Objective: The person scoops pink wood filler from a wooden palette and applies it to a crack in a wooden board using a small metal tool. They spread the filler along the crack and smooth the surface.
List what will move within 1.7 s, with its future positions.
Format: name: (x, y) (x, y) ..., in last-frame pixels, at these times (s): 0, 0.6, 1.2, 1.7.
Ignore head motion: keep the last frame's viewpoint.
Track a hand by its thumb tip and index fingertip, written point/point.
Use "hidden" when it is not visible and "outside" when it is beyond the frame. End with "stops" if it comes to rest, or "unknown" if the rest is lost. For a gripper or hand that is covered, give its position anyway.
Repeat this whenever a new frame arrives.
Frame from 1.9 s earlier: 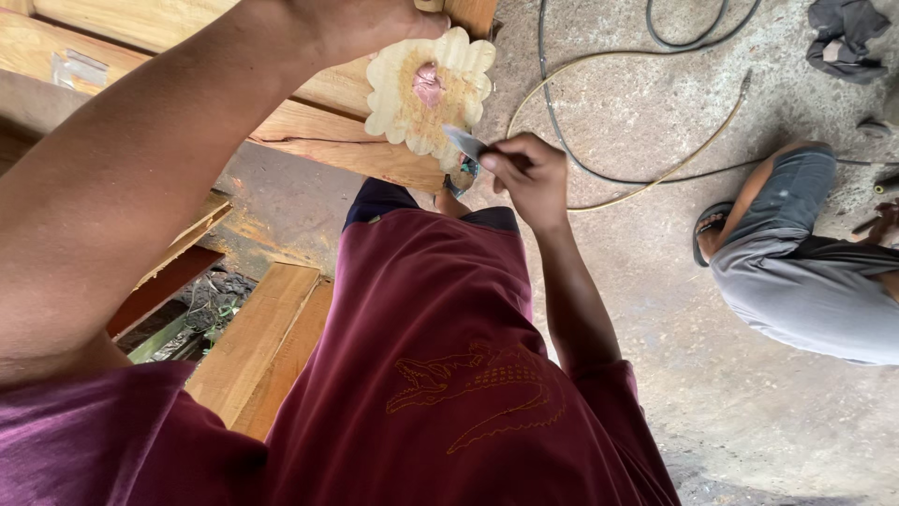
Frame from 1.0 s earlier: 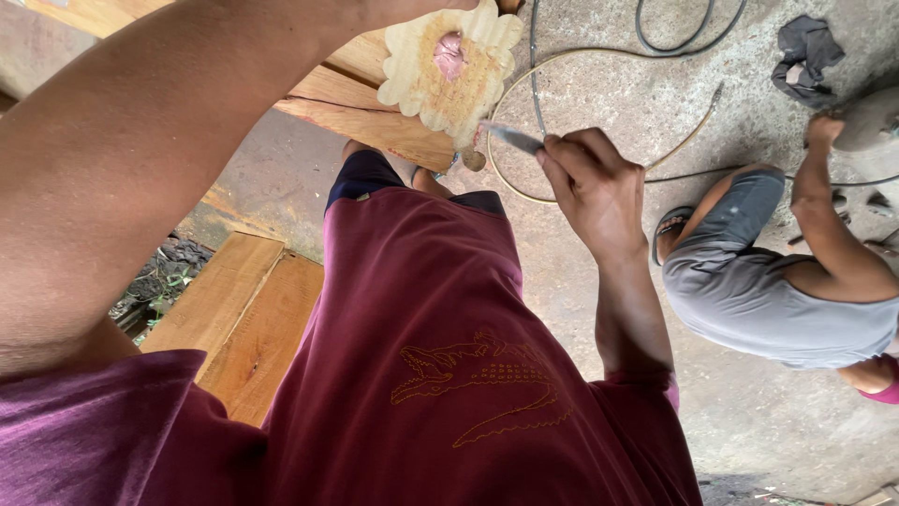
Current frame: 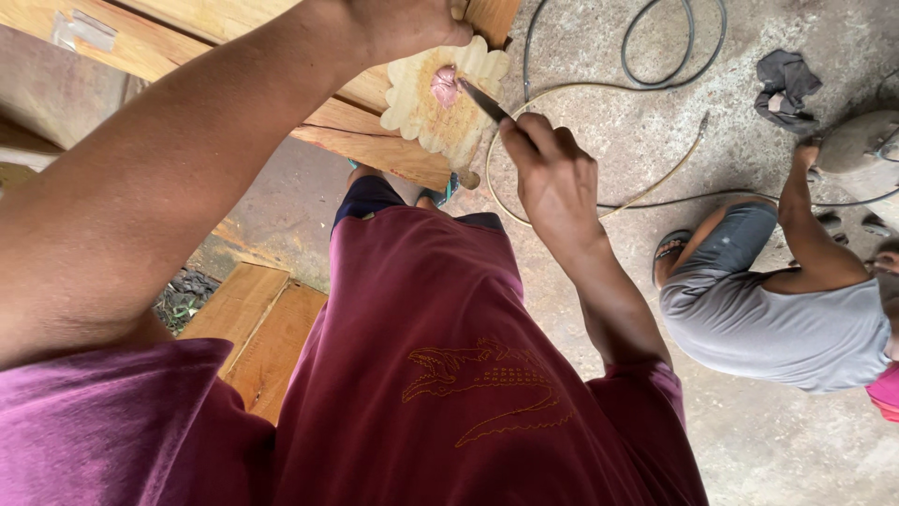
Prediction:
small metal knife with dark handle: (493, 110) (589, 211) (588, 217) (559, 214)
left hand: (459, 41)/(438, 19) (421, 31)/(456, 27) (389, 55)/(431, 27) (384, 33)/(423, 19)
right hand: (530, 143)/(512, 123) (585, 225)/(592, 215) (585, 223)/(593, 209) (560, 228)/(569, 213)

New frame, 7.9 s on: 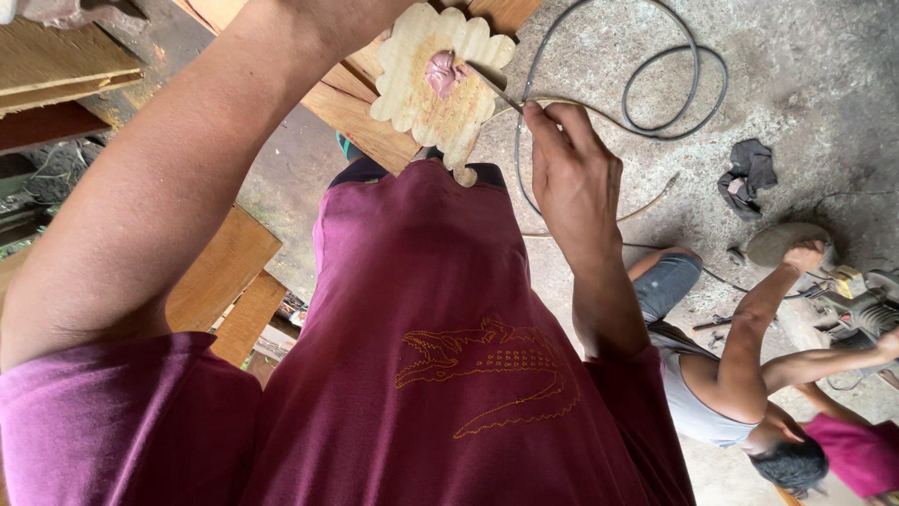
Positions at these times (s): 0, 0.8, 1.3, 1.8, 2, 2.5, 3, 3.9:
scalloped wooden palette with pink filler: hidden hidden (442, 81) outside outside outside outside outside
small metal knife with dark handle: (506, 97) (498, 147) (586, 119) (625, 165) (541, 217) (324, 149) (264, 24) (385, 82)
right hand: (539, 137)/(530, 113) (502, 167)/(510, 148) (577, 140)/(583, 130) (597, 177)/(602, 174) (515, 219)/(521, 226) (315, 160)/(325, 154) (247, 29)/(260, 8) (363, 90)/(405, 94)

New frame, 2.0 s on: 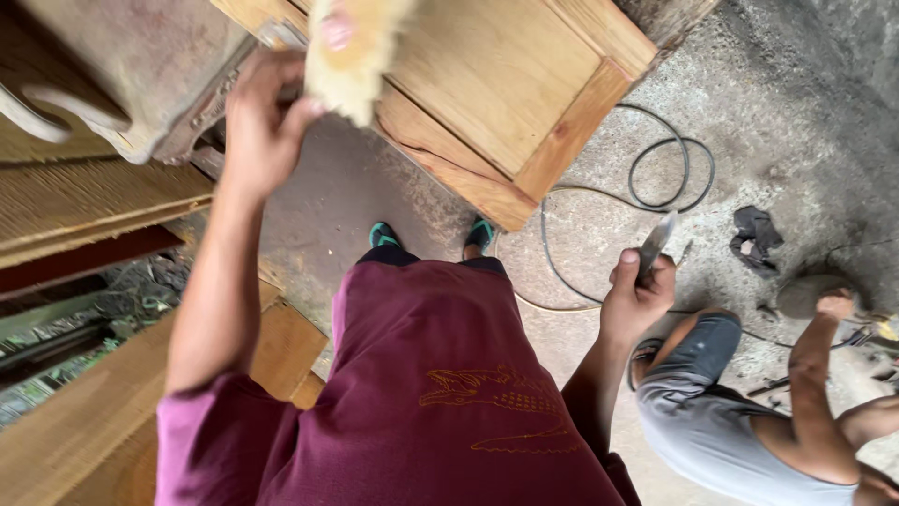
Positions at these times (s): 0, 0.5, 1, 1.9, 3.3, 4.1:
scalloped wooden palette with pink filler: (351, 42) (178, 161) (222, 87) (454, 2) (457, 23) (491, 47)
small metal knife with dark handle: (652, 247) (498, 206) (472, 127) (524, 162) (454, 174) (521, 255)
left hand: (332, 99)/(314, 72) (210, 214)/(210, 198) (217, 142)/(208, 114) outside (392, 9)/outside (438, 14)/outside
right hand: (630, 252)/(635, 258) (490, 214)/(498, 209) (460, 131)/(472, 118) (510, 168)/(537, 169) (444, 156)/(461, 174) (502, 246)/(514, 259)

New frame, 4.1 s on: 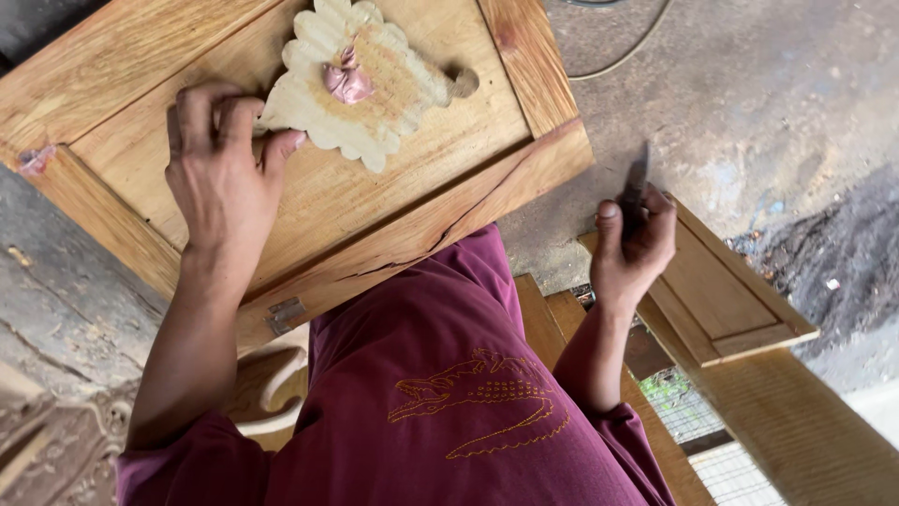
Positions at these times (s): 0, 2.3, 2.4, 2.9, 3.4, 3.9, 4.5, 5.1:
scalloped wooden palette with pink filler: (355, 83) hidden (363, 74) (362, 65) (367, 68) (360, 85) (357, 118) (364, 118)
small metal knife with dark handle: (636, 183) (517, 155) (522, 177) (426, 150) (393, 130) (422, 147) (375, 172) (379, 164)
right hand: (611, 202)/(633, 190) (515, 205)/(518, 164) (519, 214)/(522, 181) (456, 184)/(437, 157) (428, 163)/(414, 141) (453, 175)/(443, 162) (413, 196)/(398, 180) (413, 190)/(398, 172)

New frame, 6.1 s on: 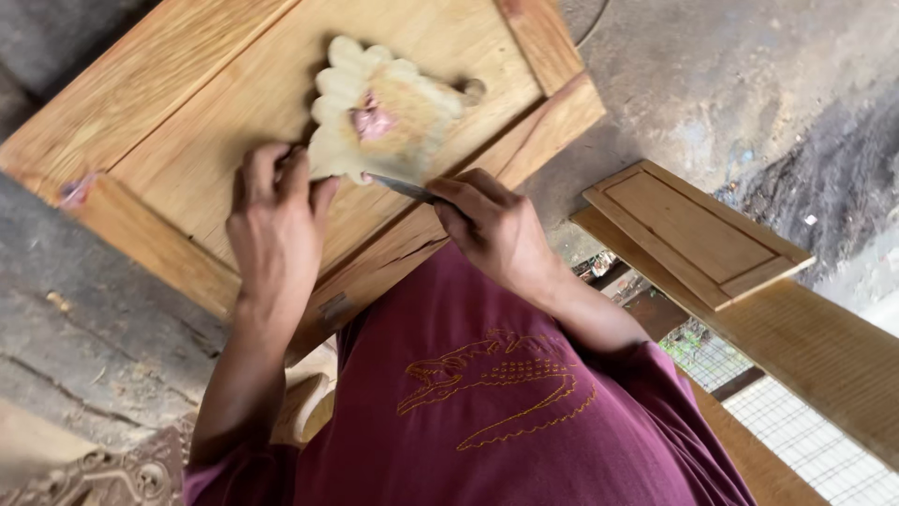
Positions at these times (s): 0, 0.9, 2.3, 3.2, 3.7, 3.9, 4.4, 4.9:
scalloped wooden palette with pink filler: (382, 119) (411, 87) (412, 88) (412, 87) (420, 73) stops
small metal knife with dark handle: (412, 190) (563, 141) (572, 138) (566, 144) (562, 149) (568, 143) stops
left hand: (337, 186)/(305, 162) (381, 172)/(344, 163) (379, 174)/(349, 164) (380, 173)/(347, 165) (401, 157)/(363, 151) stops
right hand: (456, 206)/(444, 186) (566, 177)/(567, 154) (586, 169)/(579, 149) (578, 173)/(573, 157) (572, 181)/(569, 162) (581, 177)/(576, 159) (581, 176)/(574, 157) (580, 180)/(576, 152)

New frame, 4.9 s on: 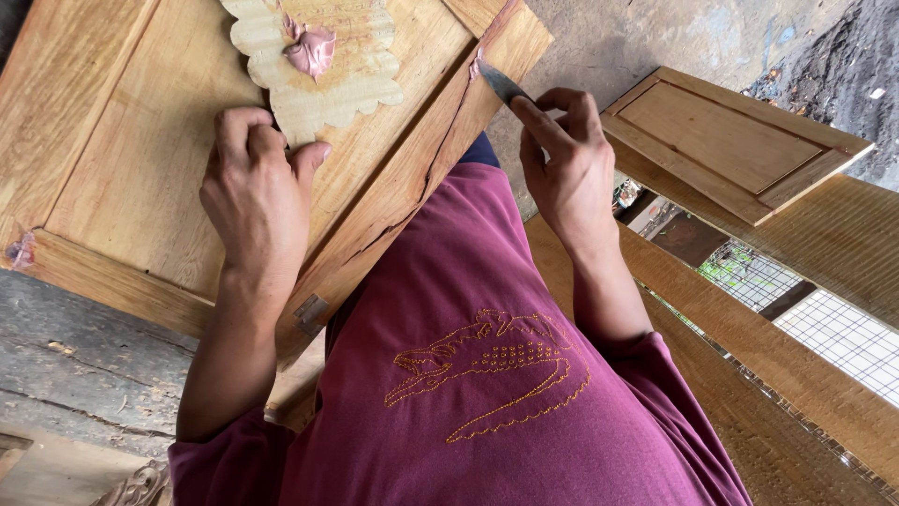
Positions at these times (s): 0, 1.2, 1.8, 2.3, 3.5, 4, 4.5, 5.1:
small metal knife with dark handle: (506, 89) (492, 119) (496, 118) (489, 127) (515, 97) (514, 81) (496, 103) (510, 112)
right hand: (530, 132)/(516, 102) (510, 151)/(498, 132) (518, 152)/(504, 133) (511, 164)/(497, 142) (539, 131)/(524, 109) (535, 115)/(521, 89) (521, 138)/(506, 113) (538, 130)/(521, 118)

